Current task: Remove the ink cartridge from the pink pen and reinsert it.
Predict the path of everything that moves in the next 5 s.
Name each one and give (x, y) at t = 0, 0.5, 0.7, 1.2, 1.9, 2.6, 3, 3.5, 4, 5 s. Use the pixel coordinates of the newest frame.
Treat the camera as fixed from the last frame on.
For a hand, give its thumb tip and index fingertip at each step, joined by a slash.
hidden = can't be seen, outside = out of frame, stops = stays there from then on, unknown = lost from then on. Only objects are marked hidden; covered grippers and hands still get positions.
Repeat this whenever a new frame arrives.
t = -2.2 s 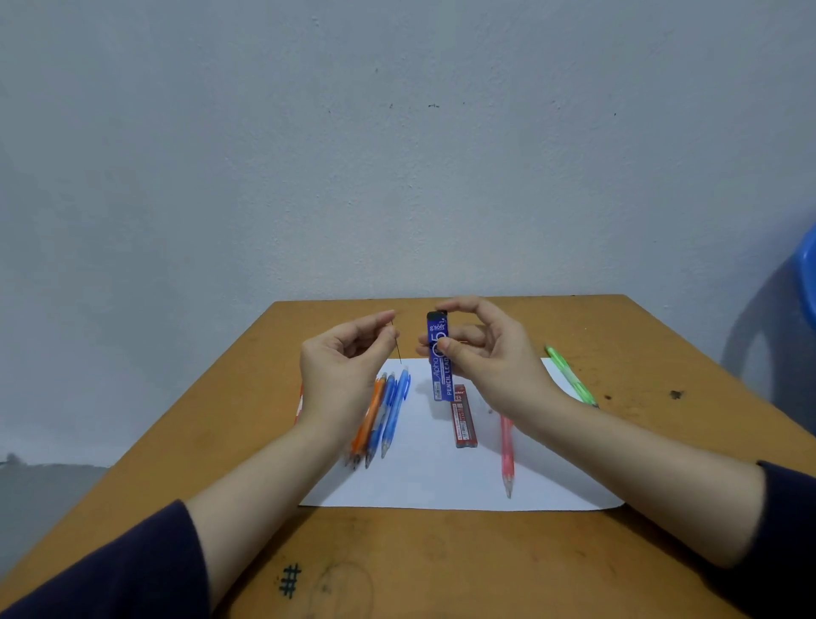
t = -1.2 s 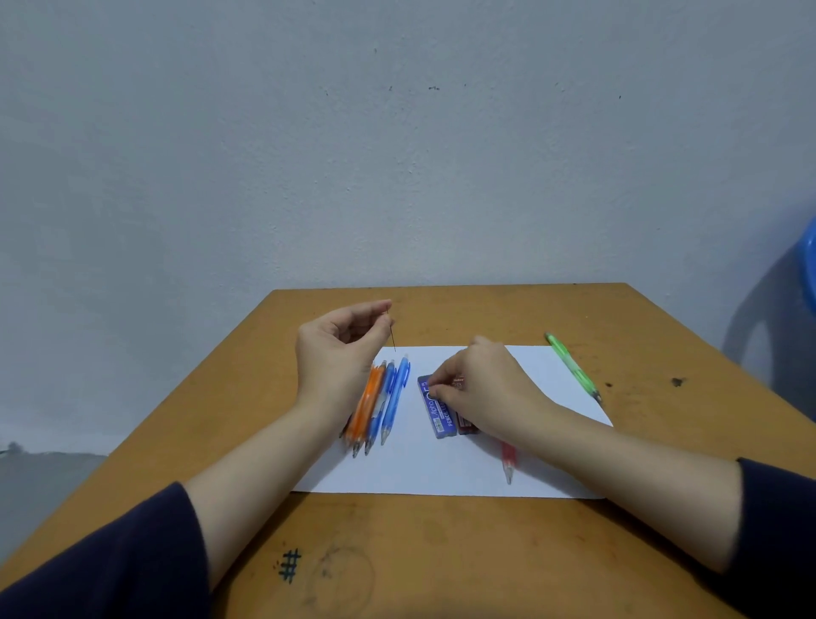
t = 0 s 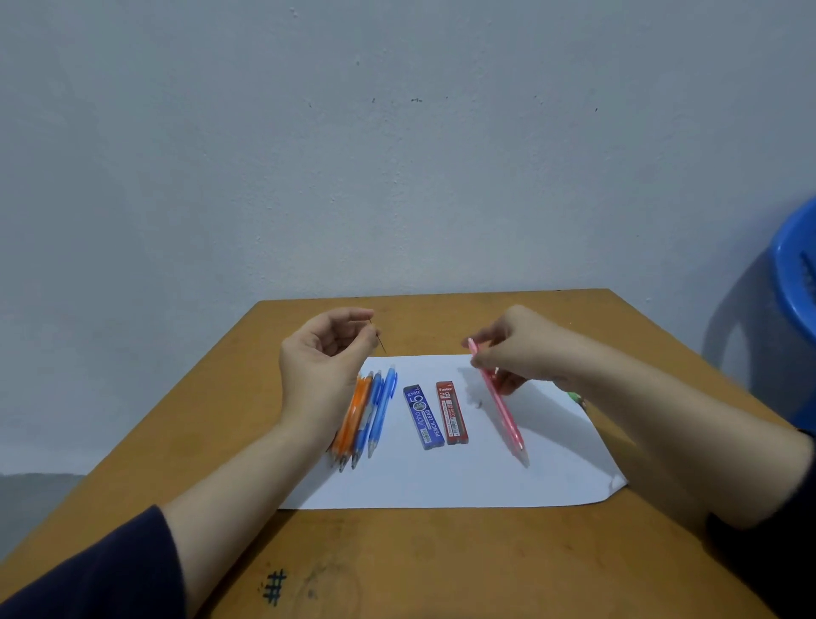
thin pencil lead: (380, 341) (386, 324) stops
pink mechanical pencil: (498, 402) (439, 373) (439, 374) (415, 342) (413, 345) (409, 348) (405, 346) stops
left hand: (373, 325)/(372, 313) (366, 314)/(367, 305) (362, 310)/(363, 301) (365, 311)/(365, 303) (373, 316)/(374, 307) stops
right hand: (478, 363)/(467, 351) (424, 349)/(412, 309) (422, 351)/(411, 312) (421, 354)/(408, 315) (419, 360)/(411, 312) (418, 357)/(408, 315) (420, 353)/(407, 315) stops

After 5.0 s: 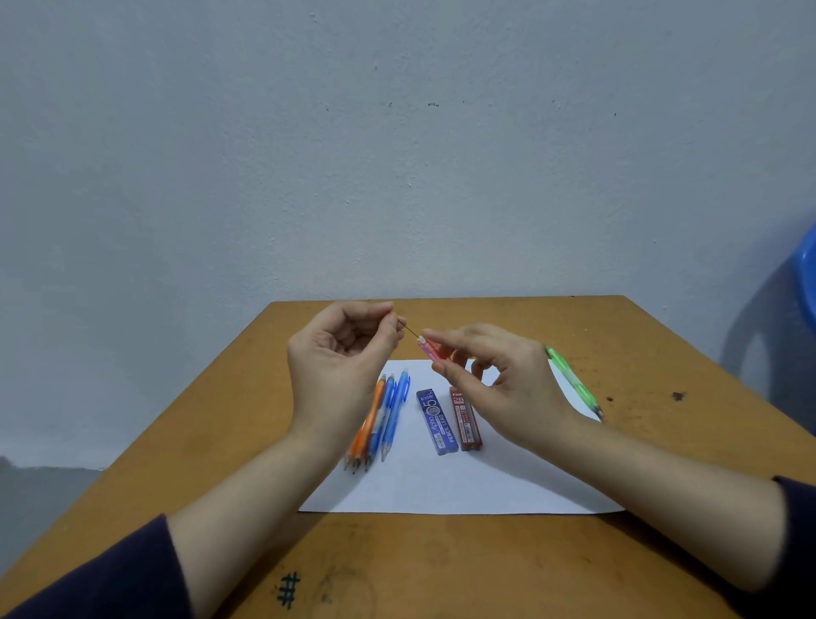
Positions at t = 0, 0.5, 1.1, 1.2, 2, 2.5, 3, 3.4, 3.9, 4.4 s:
pink mechanical pencil: (436, 352) (439, 353) (440, 349) (442, 349) (456, 392) (419, 381) (408, 341) (416, 344) (426, 359) (429, 351)
small white eraser: hidden hidden hidden hidden hidden (494, 410) (494, 410) (496, 415) (479, 377) (462, 337)
left hand: (395, 320)/(397, 309) (396, 323)/(398, 312) (415, 333)/(415, 305) (418, 336)/(417, 308) (430, 342)/(425, 316) (409, 322)/(414, 307) (406, 321)/(414, 305) (414, 333)/(421, 315) (434, 352)/(442, 336) (435, 350)/(439, 330)
right hand: (439, 356)/(424, 323) (438, 357)/(426, 326) (437, 355)/(434, 309) (436, 355)/(438, 306) (427, 369)/(443, 302) (475, 321)/(459, 312) (488, 416)/(486, 398) (493, 418)/(494, 409) (485, 385)/(466, 372) (463, 347)/(458, 338)

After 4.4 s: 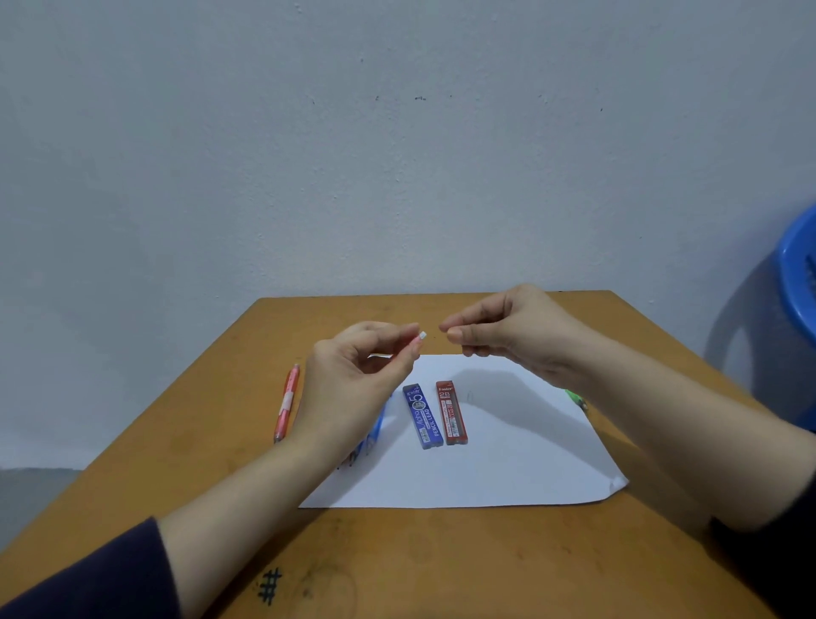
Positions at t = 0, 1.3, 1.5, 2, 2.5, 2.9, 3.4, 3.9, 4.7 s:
small white eraser: (445, 332) (433, 343) (433, 344) (431, 342) (426, 335) (430, 340) (427, 339) (428, 343) (431, 346)
clear pencil cap: (471, 398) (471, 398) (471, 398) (471, 398) (471, 398) (471, 398) (464, 398) (444, 334) (432, 345)
left hand: (419, 345)/(423, 325) (422, 353)/(429, 334) (422, 357)/(429, 338) (420, 359)/(424, 340) (416, 352)/(419, 333) (417, 356)/(423, 337) (414, 353)/(421, 335) (417, 357)/(425, 340) (419, 359)/(424, 345)
right hand: (447, 342)/(443, 333) (436, 351)/(429, 338) (435, 353)/(430, 340) (432, 348)/(429, 332) (433, 341)/(429, 337) (461, 363)/(454, 353) (462, 398)/(453, 393) (451, 341)/(441, 330) (437, 345)/(431, 335)

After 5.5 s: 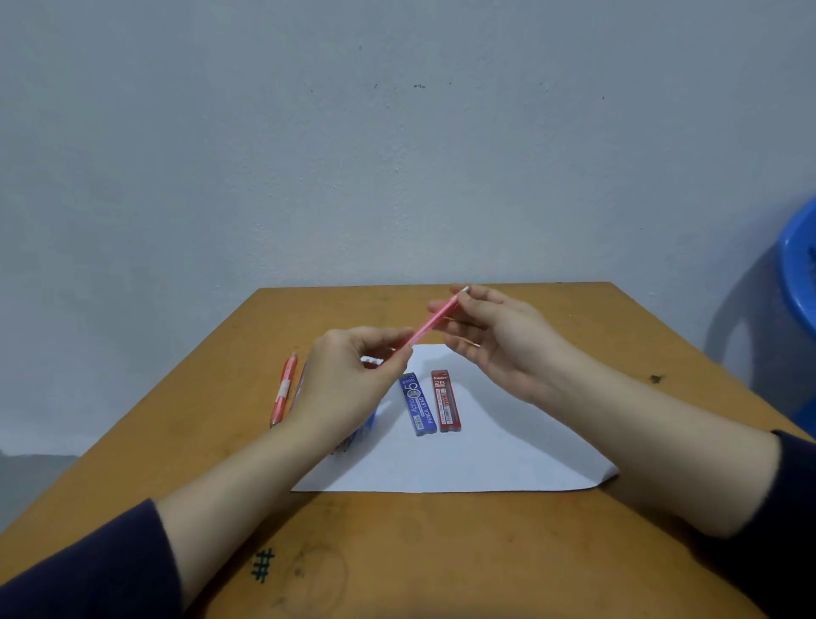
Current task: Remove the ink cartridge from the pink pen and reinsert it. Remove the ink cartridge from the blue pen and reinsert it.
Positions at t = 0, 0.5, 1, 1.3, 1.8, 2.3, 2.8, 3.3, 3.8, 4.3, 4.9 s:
pink mechanical pencil: (425, 328) (485, 356) (495, 350) (494, 351) (489, 348) (452, 327) (527, 347) (546, 358) (536, 361) (523, 364) (523, 364)
clear pencil cap: (464, 290) (523, 290) (537, 291) (533, 292) (525, 286) (469, 262) (507, 298) (523, 323) (514, 328) (503, 334) (503, 334)
blue mechanical pencil: (367, 409) (367, 409) (367, 409) (367, 409) (367, 409) (367, 409) (367, 409) (367, 409) (367, 409) (367, 409) (371, 383)
clear pencil cap: hidden hidden hidden hidden hidden hidden hidden hidden hidden (392, 359) (373, 330)
left hand: (406, 351)/(417, 333) (426, 342)/(479, 407) (431, 333)/(500, 422) (428, 331)/(500, 423) (426, 333)/(494, 421) (446, 367)/(457, 376) (444, 406)/(433, 350) (448, 417)/(443, 365) (419, 379)/(418, 345) (388, 385)/(399, 349) (392, 383)/(384, 332)
right hand: (454, 298)/(448, 291) (512, 275)/(516, 303) (523, 281)/(533, 306) (522, 283)/(532, 304) (513, 272)/(519, 298) (446, 301)/(421, 298) (510, 334)/(512, 325) (529, 342)/(537, 337) (457, 345)/(444, 331) (398, 406)/(395, 378) (398, 403)/(398, 377)

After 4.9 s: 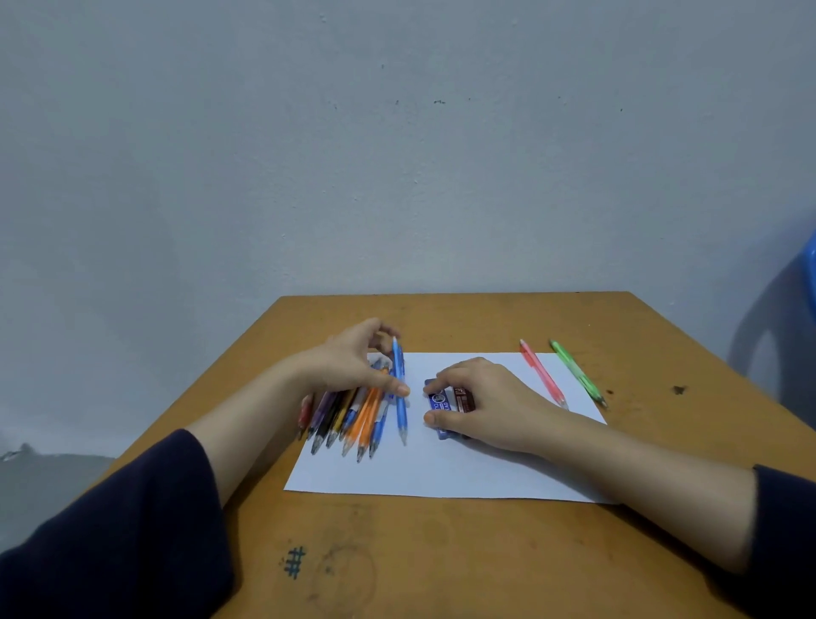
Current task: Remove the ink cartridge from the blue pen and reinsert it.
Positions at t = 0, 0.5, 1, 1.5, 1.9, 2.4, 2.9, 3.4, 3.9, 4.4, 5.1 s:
blue mechanical pencil: (400, 389) (410, 350) (438, 352) (440, 358) (426, 362) (431, 365) (435, 363) (439, 368) (431, 366) (432, 360) (474, 386)
clear pencil cap: (395, 338) (431, 300) (467, 330) (483, 336) (474, 378) (477, 385) stops
small white eraser: hidden hidden hidden (473, 340) (460, 343) (464, 350) (469, 346) (474, 347) (482, 379) stops
left hand: (414, 390)/(405, 340) (418, 332)/(419, 319) (436, 351)/(450, 336) (436, 360)/(445, 336) (427, 360)/(437, 339) (430, 364)/(440, 343) (432, 362)/(445, 344) (433, 363)/(443, 349) (428, 362)/(434, 349) (421, 363)/(445, 337) (447, 361)/(461, 344)
right hand: (421, 410)/(419, 384) (455, 331)/(449, 318) (467, 327)/(457, 328) (481, 324)/(476, 338) (475, 372)/(471, 379) (465, 351)/(457, 340) (466, 344)/(468, 343) (482, 340)/(475, 343) (483, 370)/(479, 372) (480, 338)/(470, 333) (480, 326)/(481, 326)

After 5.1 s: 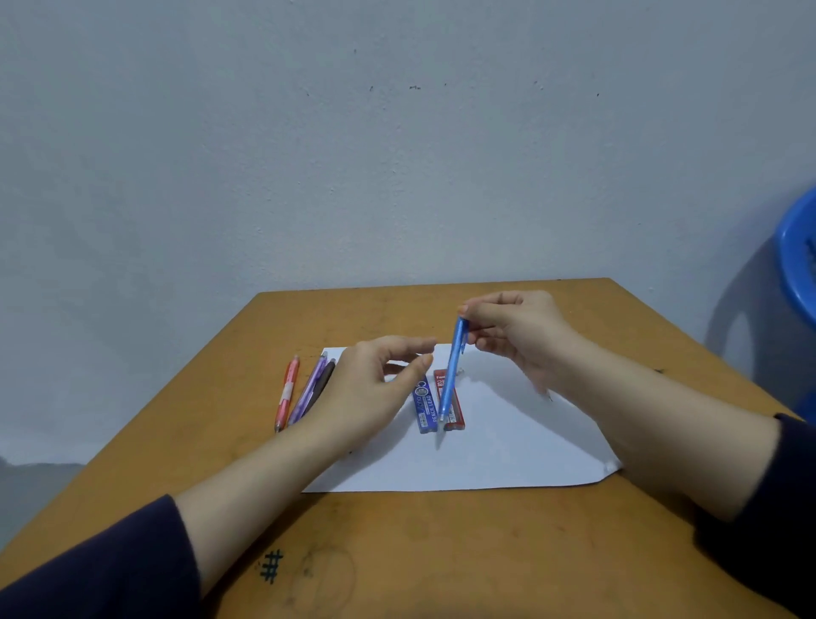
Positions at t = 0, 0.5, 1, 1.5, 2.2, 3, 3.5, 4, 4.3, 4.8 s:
blue pencil lead case: (425, 403) (425, 403) (425, 403) (425, 403) (427, 397) (411, 321) (414, 320) (415, 320) (421, 314) (462, 306)
blue mechanical pencil: (451, 376) (487, 414) (481, 421) stops
left hand: (427, 353)/(441, 335) (407, 374)/(395, 343) (407, 379)/(397, 350) (404, 378)/(397, 350) (398, 375)/(398, 350) (399, 335)/(400, 307) (399, 331)/(405, 303) (402, 331)/(408, 302) (411, 332)/(411, 300) (380, 313)/(408, 320)
right hand: (459, 316)/(461, 316) (484, 367)/(481, 370) (475, 371)/(474, 377) (454, 342)/(452, 344) (414, 426)/(405, 351) (440, 323)/(428, 286) (445, 325)/(438, 291) (454, 313)/(444, 299) (445, 310)/(437, 289) (461, 285)/(453, 254)

